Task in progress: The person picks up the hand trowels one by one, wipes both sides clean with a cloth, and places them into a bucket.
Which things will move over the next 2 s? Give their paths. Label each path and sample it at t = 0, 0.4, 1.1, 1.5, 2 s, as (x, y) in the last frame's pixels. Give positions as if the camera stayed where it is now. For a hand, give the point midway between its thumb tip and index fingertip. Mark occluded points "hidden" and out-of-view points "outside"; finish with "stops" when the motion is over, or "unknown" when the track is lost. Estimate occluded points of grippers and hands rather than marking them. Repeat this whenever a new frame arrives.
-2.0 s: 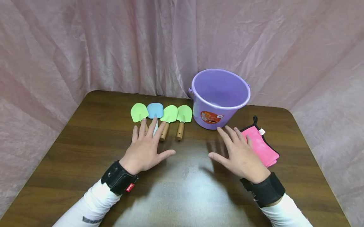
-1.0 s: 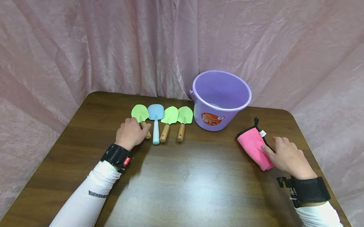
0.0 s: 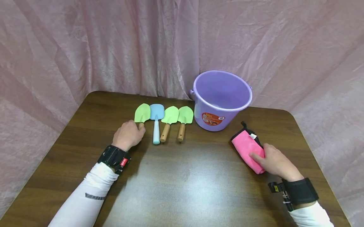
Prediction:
green hand trowel with wooden handle: (142, 119) (139, 120) (134, 118) (137, 113) (147, 108)
pink cloth with black trim: (249, 149) (246, 150) (246, 148) (244, 146) (236, 138)
left hand: (138, 128) (134, 129) (124, 126) (126, 123) (133, 119)
right hand: (254, 155) (249, 149) (250, 149) (246, 145) (239, 140)

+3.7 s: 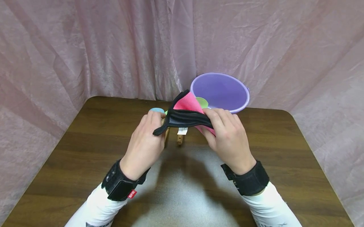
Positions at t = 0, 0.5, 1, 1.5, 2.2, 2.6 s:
green hand trowel with wooden handle: (197, 102) (175, 119) (180, 113) (178, 111) (179, 114) (176, 119)
pink cloth with black trim: (190, 114) (199, 111) (211, 105) (215, 104) (202, 109) (197, 113)
right hand: (199, 119) (208, 112) (219, 108) (222, 107) (211, 112) (207, 114)

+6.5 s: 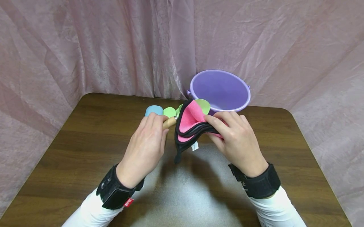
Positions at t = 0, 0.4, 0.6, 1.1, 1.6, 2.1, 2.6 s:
pink cloth with black trim: (193, 124) (195, 123) (197, 120) (206, 114) (215, 111) (214, 112) (202, 119)
right hand: (204, 124) (205, 123) (207, 121) (215, 116) (223, 114) (221, 115) (211, 120)

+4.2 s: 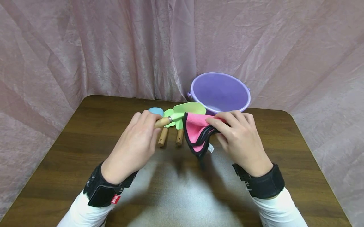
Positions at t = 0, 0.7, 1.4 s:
green hand trowel with wooden handle: (179, 115) (177, 122) (183, 125)
pink cloth with black trim: (199, 131) (210, 125) (210, 120)
left hand: (159, 125) (156, 129) (163, 134)
right hand: (209, 124) (222, 119) (219, 120)

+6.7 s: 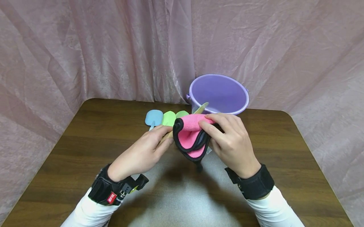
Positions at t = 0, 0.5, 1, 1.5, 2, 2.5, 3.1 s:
green hand trowel with wooden handle: (193, 114) (179, 127) (185, 124) (184, 119) (183, 116) (186, 118) (183, 122)
pink cloth with black trim: (193, 134) (197, 128) (207, 117) (218, 108) (221, 111) (216, 110) (201, 119)
left hand: (175, 136) (172, 132) (171, 131) (169, 129) (168, 126) (171, 128) (172, 129)
right hand: (204, 124) (211, 119) (219, 113) (227, 110) (228, 113) (223, 113) (214, 117)

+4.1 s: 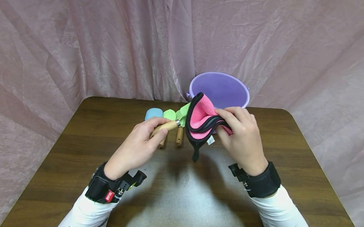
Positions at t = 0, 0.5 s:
pink cloth with black trim: (203, 120) (213, 112)

